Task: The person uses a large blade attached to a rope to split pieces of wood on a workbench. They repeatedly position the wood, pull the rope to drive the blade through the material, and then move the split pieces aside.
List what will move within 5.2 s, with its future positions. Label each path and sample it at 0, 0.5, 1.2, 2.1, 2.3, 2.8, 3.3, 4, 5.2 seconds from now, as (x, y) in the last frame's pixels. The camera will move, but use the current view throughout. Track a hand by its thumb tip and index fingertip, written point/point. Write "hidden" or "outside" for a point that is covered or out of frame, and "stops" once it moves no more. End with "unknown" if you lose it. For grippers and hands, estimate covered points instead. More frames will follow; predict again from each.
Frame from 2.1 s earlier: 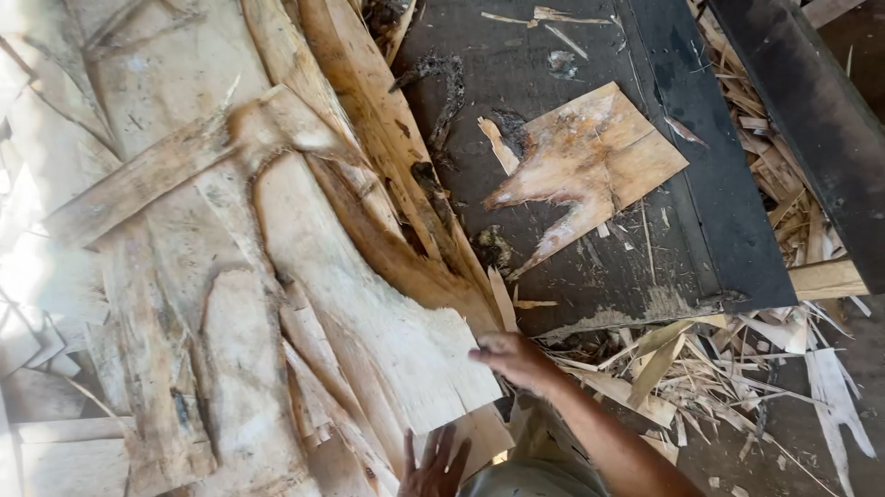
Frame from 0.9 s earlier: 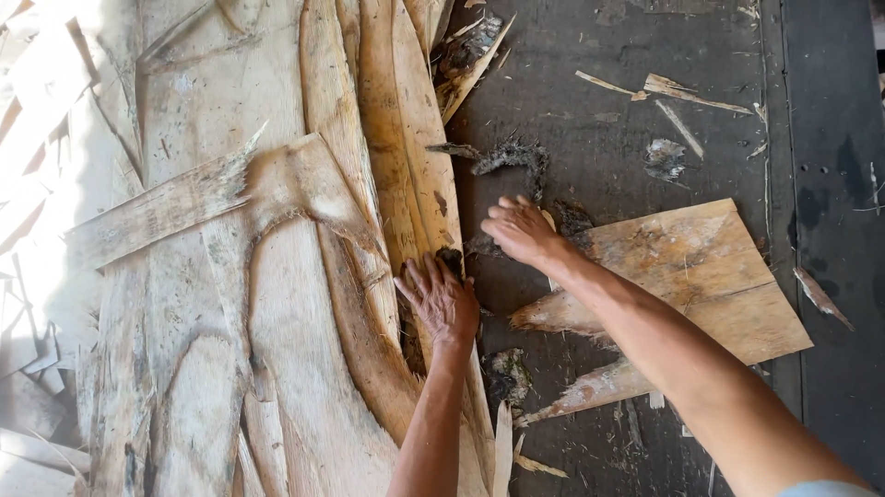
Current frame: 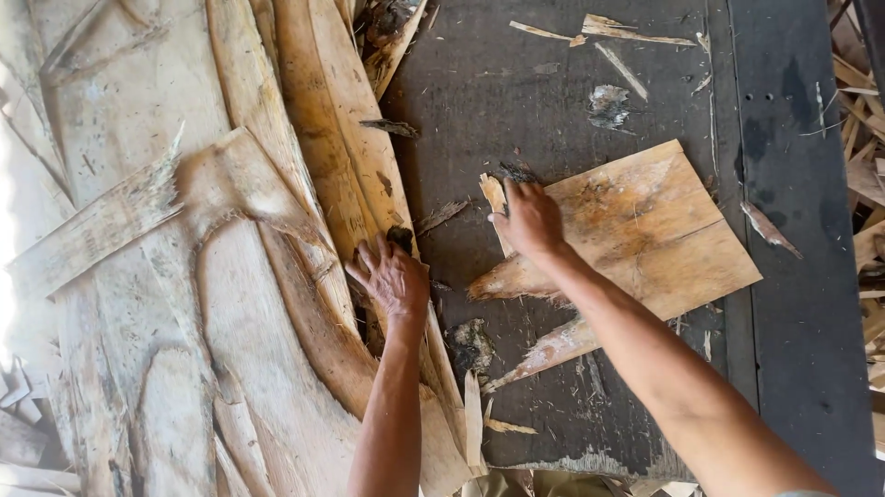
small tan veneer piece: (639, 232) (646, 246) (673, 253) (673, 253) (673, 253) (673, 253) (660, 256) (699, 351) outside
small pale wood chip: (495, 207) (505, 243) hidden hidden hidden hidden hidden hidden hidden
dark bark clump: (521, 179) (513, 215) (553, 218) (530, 227) (536, 235) (549, 232) hidden hidden hidden
left hand: (402, 255)/(393, 243) (506, 286)/(484, 280) (553, 332)/(528, 298) (447, 337)/(413, 311) (496, 344)/(464, 315) (544, 339)/(508, 309) (621, 387)/(597, 352) (591, 452)/(585, 421) (685, 491)/(668, 466)
right hand: (494, 217)/(508, 173) (504, 239)/(505, 217) (583, 231)/(605, 167) (537, 234)/(532, 196) (555, 235)/(539, 190) (573, 225)/(566, 218) (711, 250)/(766, 204) (779, 411)/(789, 389) outside

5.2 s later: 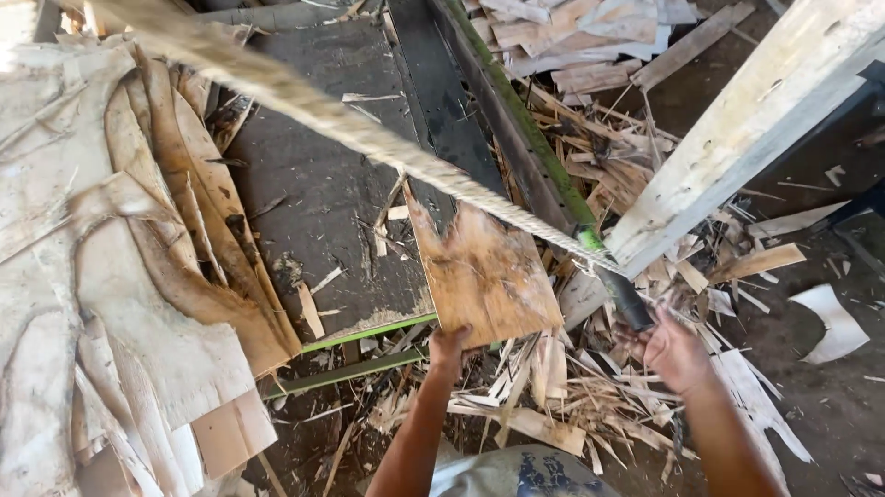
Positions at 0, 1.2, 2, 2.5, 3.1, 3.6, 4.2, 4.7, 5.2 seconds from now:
small tan veneer piece: (491, 283) (504, 204) (457, 215) (470, 224) (483, 218) (448, 210) (435, 253) (428, 329) hidden
long green cutter blade with handle and rope: (526, 138) (552, 159) (540, 162) (538, 161) (542, 152) (541, 156) (554, 153) outside outside
left hand: (468, 323)/(464, 321) (491, 253)/(484, 252) (439, 256)/(428, 260) (420, 232)/(403, 218) (435, 223)/(417, 206) (411, 240)/(397, 239) (403, 296)/(392, 293) (396, 361)/(392, 346) outside
right hand: (663, 303)/(636, 302) (634, 333)/(644, 292) (625, 345)/(628, 304) (622, 344)/(624, 298) (627, 326)/(630, 295) (603, 325)/(618, 299) (626, 330)/(648, 290) (551, 366)/(551, 385) (486, 372)/(481, 366)

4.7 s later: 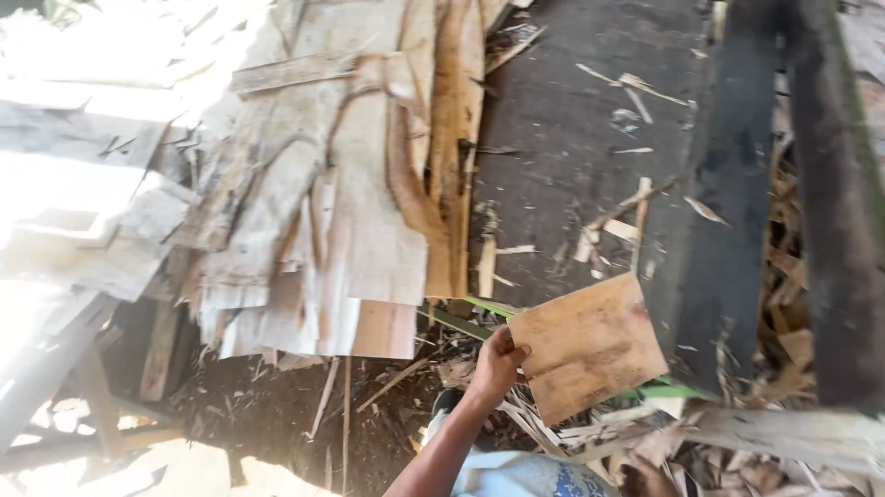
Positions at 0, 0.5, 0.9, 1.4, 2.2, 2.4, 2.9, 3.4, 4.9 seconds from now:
large irregular veneer sheet: (362, 34) (362, 34) (362, 34) (313, 26) (320, 15) (313, 5) (401, 115) (394, 129) (399, 120)
left hand: (527, 346)/(529, 331) (213, 123)/(197, 129) (359, 258)/(331, 244) (345, 236)/(343, 235) (372, 221)/(369, 219) (412, 213)/(413, 198) (397, 271)/(395, 271) (417, 266)/(418, 277) (428, 228)/(428, 221)
right hand: (631, 446)/(617, 461) (565, 405)/(561, 395) (478, 356)/(479, 351) (422, 270)/(414, 269) (408, 220)/(428, 212) (448, 205)/(458, 202) (589, 413)/(595, 403) (565, 421)/(593, 402) (480, 364)/(489, 332)

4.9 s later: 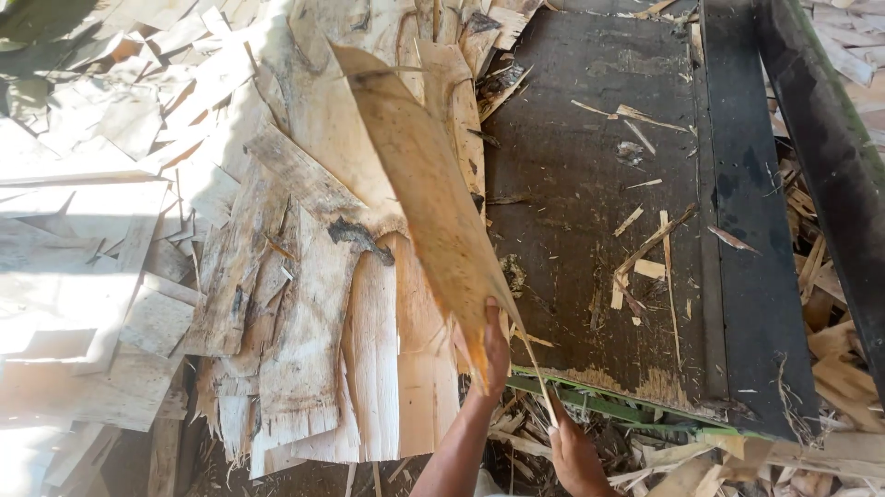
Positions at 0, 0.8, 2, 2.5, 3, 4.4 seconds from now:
large irregular veneer sheet: (422, 186) (668, 157) (654, 281) (700, 280) (700, 270) (678, 234)
long green cutter blade with handle and rope: (837, 166) (837, 166) (837, 166) (837, 166) outside outside
left hand: (487, 302)/(477, 290) (636, 289)/(630, 271) (560, 363)/(556, 363) (680, 387)/(660, 374) (652, 358)/(633, 345) (632, 317)/(616, 309)
right hand: (555, 432)/(556, 393) (749, 432)/(776, 399) outside/(756, 468) unknown

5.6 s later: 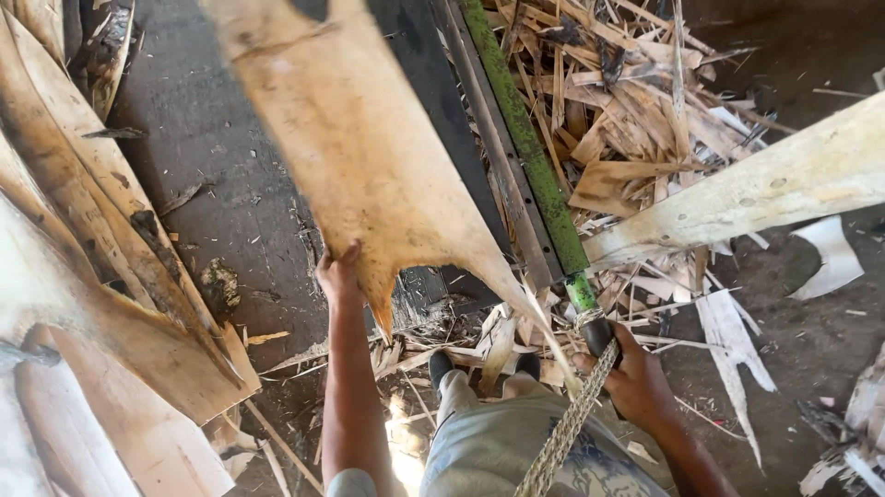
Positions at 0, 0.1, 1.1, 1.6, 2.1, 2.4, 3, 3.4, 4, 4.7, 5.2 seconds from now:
large irregular veneer sheet: (366, 145) (308, 161) (258, 207) (254, 195) (245, 184) (193, 171) (229, 246) (249, 221) (24, 200) (295, 238) (344, 228)
long green cutter blade with handle and rope: (519, 145) (525, 150) (540, 135) (540, 135) (540, 135) (540, 135) (540, 135) (540, 135) (540, 135) (524, 125) (529, 136)
pale pointed veneer offcut: hidden hidden (543, 302) (558, 289) (559, 302) (574, 262) (672, 156) (516, 36) (310, 83) stops
left hand: (356, 242)/(342, 235) (338, 257)/(314, 254) (289, 291)/(291, 292) (278, 288)/(280, 288) (270, 247)/(258, 241) (234, 239)/(211, 241) (262, 318)/(258, 313) (267, 277)/(272, 275) (177, 331)/(164, 310) (372, 261)/(379, 266) (390, 254)/(400, 256)
right hand: (576, 354)/(596, 332) (575, 357)/(599, 335) (536, 321)/(542, 295) (554, 333)/(556, 323) (547, 324)/(539, 331) (577, 298)/(589, 290) (691, 228)/(700, 224) (565, 159)/(564, 134) (614, 235)/(609, 223) (612, 333)/(616, 290) (607, 372)/(628, 319)

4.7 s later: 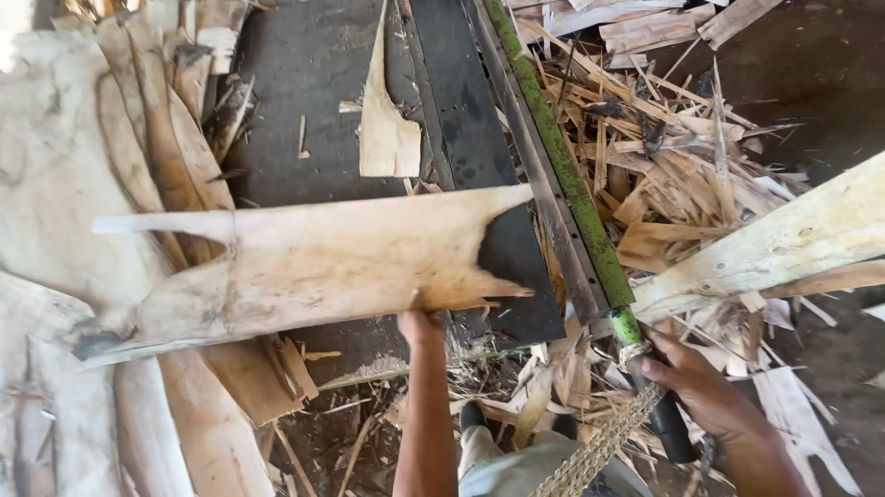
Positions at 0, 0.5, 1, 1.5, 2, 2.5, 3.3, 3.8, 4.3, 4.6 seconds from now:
large irregular veneer sheet: (353, 262) (395, 256) (400, 251) (408, 254) (396, 247) (402, 252) (415, 296) (402, 326) (374, 353) (275, 370)
left hand: (417, 288)/(422, 293) (434, 282)/(442, 285) (446, 274)/(451, 277) (447, 277)/(450, 278) (438, 273)/(441, 275) (409, 329)/(408, 319) (358, 311)/(355, 293) (459, 385)/(483, 396) (396, 403)/(400, 397) (265, 417)/(276, 405)
right hand: (640, 365)/(646, 329) (635, 407)/(657, 359) (612, 397)/(627, 363) (639, 390)/(648, 358) (620, 386)/(630, 360) (625, 388)/(630, 361) (632, 395)/(635, 364) (620, 395)/(636, 379) (628, 400)/(626, 383) (626, 401)/(631, 367)

